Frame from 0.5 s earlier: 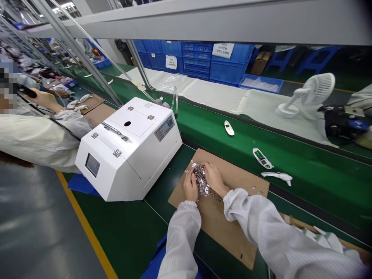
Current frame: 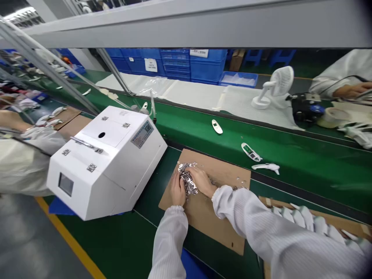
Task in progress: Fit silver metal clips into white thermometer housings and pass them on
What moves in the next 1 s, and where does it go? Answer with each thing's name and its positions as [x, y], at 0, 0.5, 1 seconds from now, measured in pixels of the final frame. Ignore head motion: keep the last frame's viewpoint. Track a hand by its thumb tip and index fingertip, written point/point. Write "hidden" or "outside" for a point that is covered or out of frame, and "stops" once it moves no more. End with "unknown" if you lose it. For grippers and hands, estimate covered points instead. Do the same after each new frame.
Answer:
pile of silver metal clips: [187, 179] [189, 178] [190, 171]
left hand: [181, 179]/[180, 171] [181, 174]/[184, 167] [223, 149]/[229, 147]
right hand: [190, 172]/[184, 171] [190, 169]/[184, 167] [238, 161]/[231, 167]

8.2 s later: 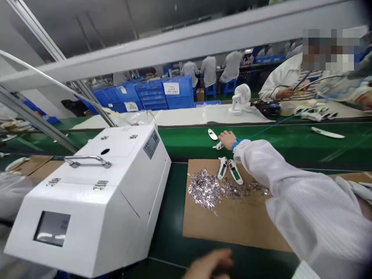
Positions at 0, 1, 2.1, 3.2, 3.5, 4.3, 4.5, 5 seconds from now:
white thermometer housing: [219, 145] [199, 195] [220, 192] [229, 199] [239, 196] [238, 207] [246, 221] [246, 219]
awl with cream handle: hidden hidden hidden [290, 200] [290, 200] [290, 200] [297, 206] [292, 173]
left hand: [228, 259]/[229, 241] [197, 183]/[197, 182] [213, 177]/[214, 172] [223, 184]/[230, 186] [230, 178]/[231, 174] [231, 190]/[231, 186] [240, 198]/[241, 200] [240, 199]/[241, 202]
right hand: [220, 144]/[220, 140] [212, 175]/[214, 176] [219, 186]/[223, 190] [260, 174]/[261, 176] [246, 191]/[246, 192] [285, 195]/[286, 190] [296, 207]/[294, 195] [299, 156]/[303, 160]

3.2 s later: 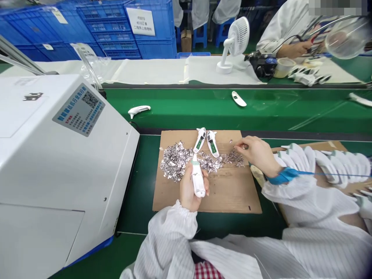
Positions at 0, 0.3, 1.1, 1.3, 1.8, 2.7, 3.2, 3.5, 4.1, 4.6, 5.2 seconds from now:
white thermometer housing: [198, 177] [209, 175] [206, 184] [213, 195] [214, 192] [217, 194] [216, 194] [215, 194] [215, 193] [212, 192] hidden
awl with cream handle: [258, 175] [258, 175] [258, 175] [263, 180] [278, 164] [221, 177] [216, 182] [211, 180] [214, 190] hidden hidden
left hand: [193, 162]/[201, 163] [200, 157]/[204, 151] [201, 168]/[203, 162] [210, 175]/[212, 175] [210, 175]/[211, 176] [209, 175]/[211, 175] [208, 176]/[209, 175] [208, 176]/[210, 177] [208, 176]/[210, 176] [204, 173]/[205, 166] [239, 123]/[237, 115]
right hand: [235, 148]/[235, 150] [216, 173]/[214, 175] [254, 169]/[256, 164] [260, 177]/[261, 166] [288, 133]/[288, 137] [243, 152]/[248, 164] [239, 163]/[239, 165] [222, 159]/[233, 158] [244, 162]/[240, 180] [255, 165]/[255, 175] unknown

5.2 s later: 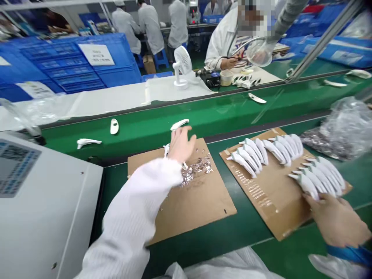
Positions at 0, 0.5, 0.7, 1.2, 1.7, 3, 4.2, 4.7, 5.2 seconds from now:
white thermometer housing: [180, 123] [195, 124] [204, 161] [175, 193] [188, 194] [189, 204] [193, 194] [199, 200] [204, 199]
awl with cream handle: hidden [299, 175] [226, 166] [215, 149] [205, 161] [196, 191] [182, 199] [183, 206] [194, 201]
left hand: [192, 137]/[191, 130] [188, 133]/[192, 125] [195, 167]/[203, 157] [158, 179]/[159, 171] [173, 180]/[171, 173] [162, 193]/[168, 193] [158, 188]/[172, 187] [165, 188]/[178, 189] [182, 193]/[185, 193]

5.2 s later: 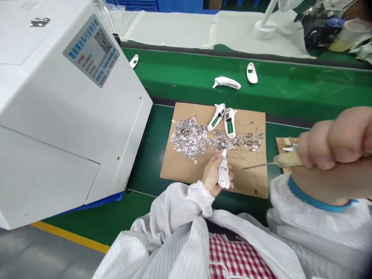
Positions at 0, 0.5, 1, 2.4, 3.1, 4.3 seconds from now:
white thermometer housing: [224, 170] [226, 172] [226, 172] [356, 216] hidden hidden
white thermometer housing: [227, 82] [227, 82] [227, 82] [284, 82] [288, 140] [234, 161]
awl with cream handle: [296, 159] [258, 156] [266, 157] hidden [286, 158] [259, 171]
left hand: [223, 153]/[223, 155] [222, 157]/[224, 157] [223, 155]/[224, 157] [265, 94]/[276, 78] [284, 126]/[286, 129] [230, 140]/[230, 138]
right hand: outside/[318, 158] [294, 126]/[278, 158] [310, 121]/[294, 157] [344, 218]/[357, 230] [263, 151]/[261, 156] [243, 164]/[235, 164]

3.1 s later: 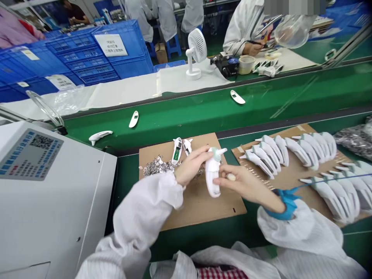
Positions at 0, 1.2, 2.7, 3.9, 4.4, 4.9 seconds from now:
white thermometer housing: [213, 172] [196, 197] [172, 212] [176, 201] [181, 200] [199, 204]
awl with cream handle: [232, 177] [214, 201] hidden [188, 184] [186, 193] [194, 203]
left hand: [216, 154]/[221, 154] [185, 177]/[188, 173] [169, 195]/[169, 194] [162, 184]/[173, 182] [167, 184]/[175, 180] [191, 188]/[197, 184]
right hand: [212, 179]/[217, 181] [202, 197]/[195, 200] [178, 177]/[180, 177] [172, 192]/[176, 192] [173, 201]/[175, 202] [192, 180]/[220, 192]

